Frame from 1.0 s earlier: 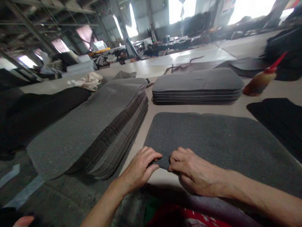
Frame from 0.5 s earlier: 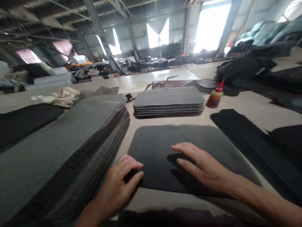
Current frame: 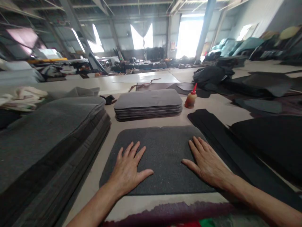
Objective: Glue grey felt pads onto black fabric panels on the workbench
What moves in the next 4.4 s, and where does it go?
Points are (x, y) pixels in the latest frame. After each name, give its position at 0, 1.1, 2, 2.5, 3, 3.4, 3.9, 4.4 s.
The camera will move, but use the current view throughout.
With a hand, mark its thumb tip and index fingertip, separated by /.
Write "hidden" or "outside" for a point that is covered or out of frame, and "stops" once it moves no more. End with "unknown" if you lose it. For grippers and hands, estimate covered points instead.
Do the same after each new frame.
grey felt pad with black backing: (159, 158) (159, 158) (164, 181) (167, 189) (155, 84) (149, 80) (150, 93) (149, 95)
left hand: (150, 170)/(145, 148) (142, 147)/(138, 138) (121, 213)/(124, 173) outside/(117, 194) (90, 49)/(93, 66) (121, 92)/(118, 89) (122, 109)/(118, 106) (120, 111)/(118, 106)
right hand: (182, 161)/(189, 143) (176, 138)/(181, 126) unknown

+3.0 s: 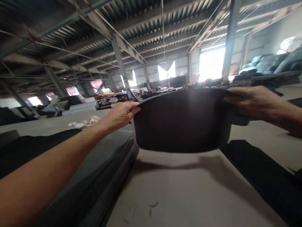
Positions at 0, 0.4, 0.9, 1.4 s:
grey felt pad with black backing: (182, 120) (175, 112) (175, 122) (174, 124)
left hand: (141, 102)/(139, 108) (152, 120)/(150, 118) (150, 133)/(148, 130) (149, 135)/(148, 131)
right hand: (224, 96)/(223, 99) (205, 116)/(197, 113) (203, 131)/(193, 129) (204, 133)/(194, 128)

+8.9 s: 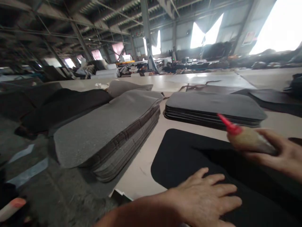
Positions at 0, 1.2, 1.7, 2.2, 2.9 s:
glue bottle with red nozzle: hidden (191, 166) (191, 166) (184, 160) (184, 128)
left hand: outside/(244, 204) outside/(238, 210) outside/(239, 208) outside/(242, 204) outside/(242, 205)

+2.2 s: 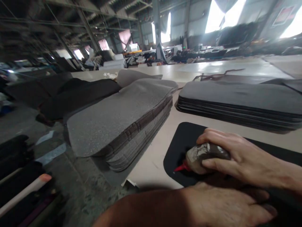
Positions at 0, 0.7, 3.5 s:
glue bottle with red nozzle: (205, 158) (201, 121) hidden
left hand: outside/(275, 212) outside/(275, 214) (244, 190)/(217, 151)
right hand: (203, 159)/(201, 150) (201, 120)/(203, 115) unknown

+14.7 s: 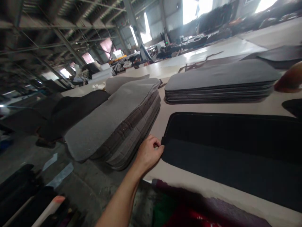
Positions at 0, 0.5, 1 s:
long black fabric strip: (229, 168) (229, 170) (236, 170)
left hand: (161, 146)/(160, 149) (161, 146)/(162, 141) (220, 181)/(213, 151)

